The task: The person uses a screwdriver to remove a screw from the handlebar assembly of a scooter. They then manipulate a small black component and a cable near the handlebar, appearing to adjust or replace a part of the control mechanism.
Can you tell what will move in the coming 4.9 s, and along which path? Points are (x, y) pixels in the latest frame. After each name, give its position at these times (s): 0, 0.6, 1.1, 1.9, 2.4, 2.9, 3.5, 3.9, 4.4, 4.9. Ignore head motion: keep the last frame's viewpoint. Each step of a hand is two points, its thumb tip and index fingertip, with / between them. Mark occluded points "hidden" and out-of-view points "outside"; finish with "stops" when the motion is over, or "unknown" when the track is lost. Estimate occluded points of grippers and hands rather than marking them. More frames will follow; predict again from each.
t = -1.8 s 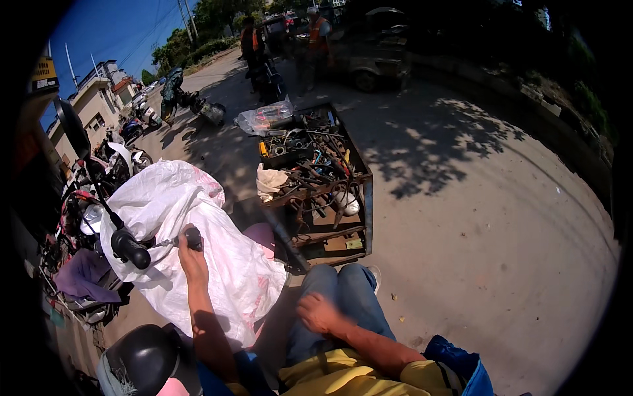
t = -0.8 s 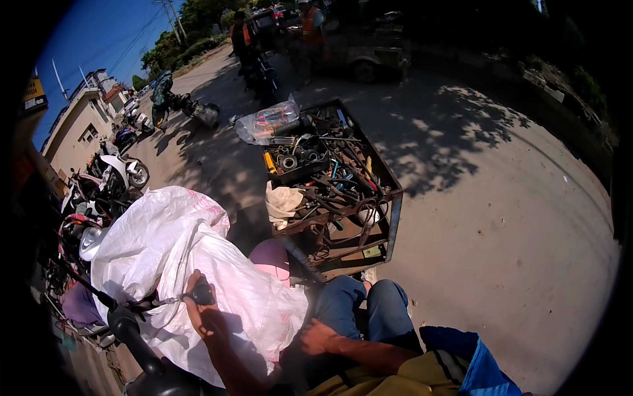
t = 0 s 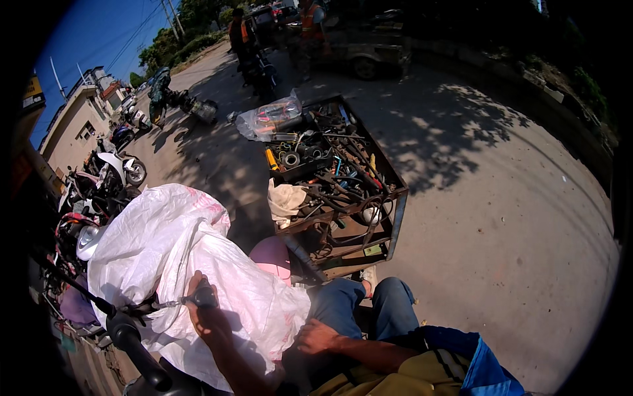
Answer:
small black switch component with cable: (203, 296) (203, 299) (205, 295) (203, 297) (204, 297) (202, 296) (193, 295) (188, 290) (178, 293) (182, 301)
left hand: (188, 304)/(194, 277) (188, 304)/(194, 280) (185, 304)/(194, 277) (186, 306)/(193, 278) (187, 307)/(194, 279) (184, 302)/(193, 276) (174, 299)/(185, 274) (169, 295)/(180, 271) (162, 290)/(173, 268) (159, 273)/(171, 254)
right hand: (301, 348)/(302, 340) (302, 350)/(308, 342) (302, 347)/(308, 338) (304, 347)/(308, 337) (302, 349)/(308, 339) (300, 347)/(302, 339) (297, 340)/(303, 339) (302, 340)/(306, 337) (313, 329)/(313, 326) (398, 217)/(393, 213)

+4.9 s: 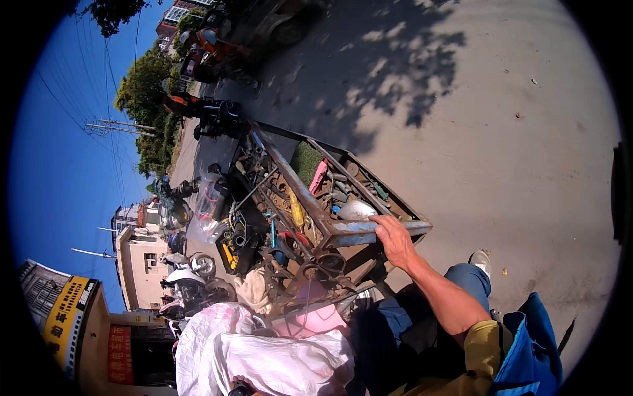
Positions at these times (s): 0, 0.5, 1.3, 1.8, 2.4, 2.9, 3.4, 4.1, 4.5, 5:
small black switch component with cable: (240, 390) (242, 395) outside outside (254, 391) stops
metal tool cart: (312, 213) (314, 222) (300, 215) (288, 217) (322, 190) (254, 263) (254, 263) (254, 263) (267, 245) (280, 241)
black parts tray: (240, 241) (240, 241) (240, 241) (240, 241) (240, 241) (240, 241) (239, 221) (243, 208) stops
left hand: (215, 384)/(219, 366) (209, 377)/(214, 359) outside/(231, 383) outside/(239, 384) (239, 395)/(244, 378) (240, 394)/(248, 375) (243, 395)/(246, 376) outside/(250, 377) (248, 395)/(250, 376) outside/(246, 378)
right hand: (376, 227)/(373, 218) (364, 228)/(365, 234) (378, 231)/(378, 241) (384, 218)/(388, 232) (411, 142)/(406, 156) (256, 236)/(262, 218) (256, 241)/(252, 232) (272, 212)/(260, 201) (294, 314)/(272, 296) (293, 312)/(275, 298)

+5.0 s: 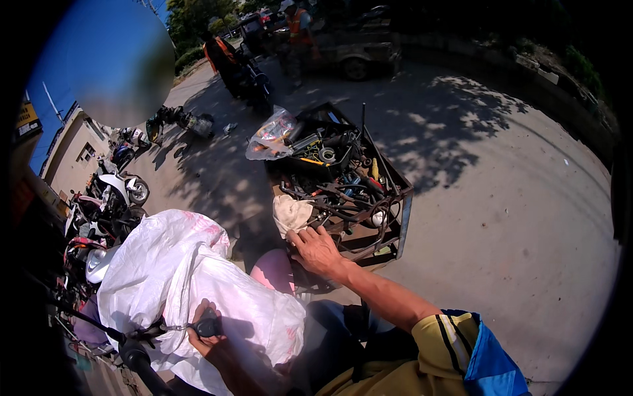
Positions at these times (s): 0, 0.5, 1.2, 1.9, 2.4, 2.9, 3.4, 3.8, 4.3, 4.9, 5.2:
metal tool cart: (341, 190) (339, 205) (336, 194) stops
blue-handled screwdriver: hidden hidden hidden hidden hidden hidden hidden (369, 175) (380, 349) (359, 341) (292, 362)
left hand: (185, 328)/(201, 305) (181, 325)/(195, 303) (183, 318)/(204, 298) (182, 323)/(207, 304) (178, 327)/(199, 307) (178, 333)/(197, 315) (185, 334)/(198, 314) (180, 331)/(197, 312) (185, 325)/(195, 314) (195, 312)/(205, 308) (197, 315)/(203, 312)
right hand: (296, 256)/(292, 235) (318, 255)/(318, 231) (338, 247)/(333, 223) (337, 249)/(332, 224) (370, 207)/(368, 189) (363, 210)/(354, 208) (353, 182)/(354, 177) (411, 160)/(406, 156) (380, 348)/(376, 336) (368, 372)/(376, 350) (323, 381)/(324, 359)

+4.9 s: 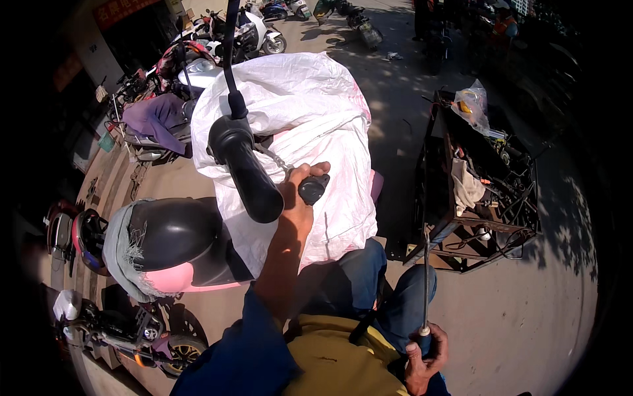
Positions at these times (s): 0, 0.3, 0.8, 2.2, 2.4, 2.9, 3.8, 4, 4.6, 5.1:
small black switch component with cable: (312, 188) hidden hidden (322, 193) (325, 194) (326, 196) (333, 196) (333, 196) (334, 201) (322, 192)
blue-handled screwdriver: (425, 307) (375, 285) (366, 266) (377, 267) (378, 267) (378, 267) (354, 269) (358, 275) (360, 283) (352, 272)
left hand: (302, 170)/(315, 174) (301, 175)/(310, 176) (306, 175)/(311, 175) (314, 170)/(321, 179) (316, 171)/(324, 177) (320, 171)/(324, 181) (330, 179)/(328, 180) (326, 177)/(331, 181) (330, 191)/(331, 176) (309, 171)/(319, 172)
right hand: (410, 340)/(426, 325) (392, 323)/(405, 302) (385, 302)/(396, 280) (393, 307)/(404, 291) (393, 307)/(405, 286) (393, 307)/(404, 288) (360, 310)/(377, 289) (359, 315)/(376, 290) (369, 329)/(369, 298) (378, 328)/(378, 318)

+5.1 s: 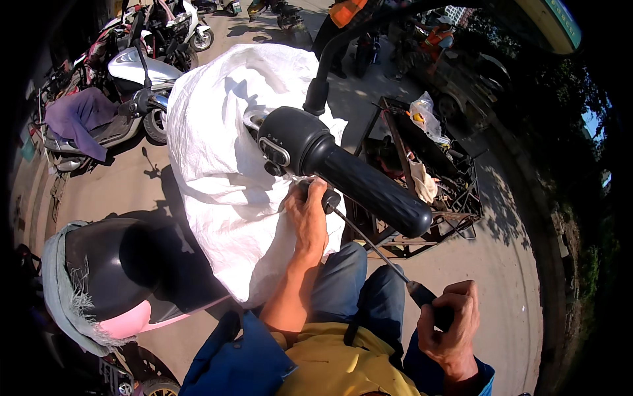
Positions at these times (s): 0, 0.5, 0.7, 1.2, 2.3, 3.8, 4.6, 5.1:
blue-handled screwdriver: (396, 271) (403, 257) (406, 256) (412, 257) (410, 252) (417, 247) (412, 251) (411, 254)
left hand: (317, 178)/(320, 179) (311, 175)/(315, 176) (309, 174)/(309, 173) (308, 178)/(315, 178) (299, 180)/(294, 174) (306, 179)/(315, 182) (302, 185)/(318, 181) (306, 188)/(319, 180)
right hand: (430, 309)/(440, 298) (439, 289)/(452, 279) (431, 297)/(448, 285) (431, 291)/(452, 275) (437, 286)/(449, 269) (449, 274)/(458, 257) (438, 287)/(458, 259) (433, 292)/(454, 271)

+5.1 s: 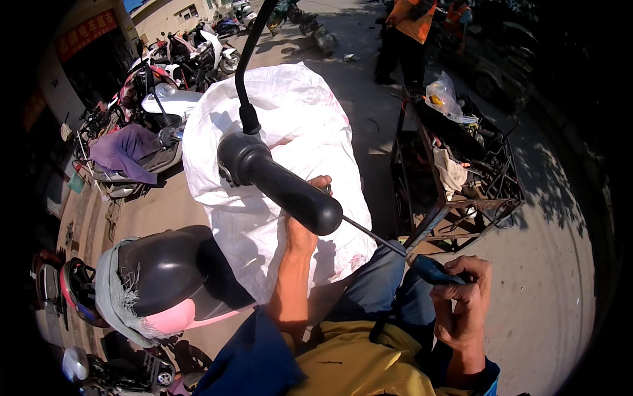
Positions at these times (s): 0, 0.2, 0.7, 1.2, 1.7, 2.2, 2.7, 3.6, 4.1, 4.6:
small black switch component with cable: (324, 189) (325, 190) (321, 193) (320, 194) (319, 196) (319, 196) (316, 197) (312, 200) (308, 201) (319, 202)
blue-handled screwdriver: (399, 250) (401, 247) (397, 257) (396, 260) (398, 255) (398, 254) (395, 255) (394, 258) (389, 259) (395, 266)
left hand: (303, 191)/(320, 183) (304, 192)/(319, 182) (304, 191)/(320, 180) (303, 194)/(318, 180) (303, 194)/(318, 180) (306, 194)/(319, 180) (305, 194)/(319, 179) (305, 196)/(314, 183) (304, 198)/(314, 185) (311, 201)/(318, 190)
right hand: (428, 294)/(448, 271) (424, 288)/(454, 258) (425, 295)/(446, 269) (422, 303)/(438, 284) (424, 296)/(445, 273) (424, 295)/(445, 268) (423, 296)/(438, 276) (428, 292)/(434, 273) (421, 295)/(427, 272) (415, 300)/(413, 265)

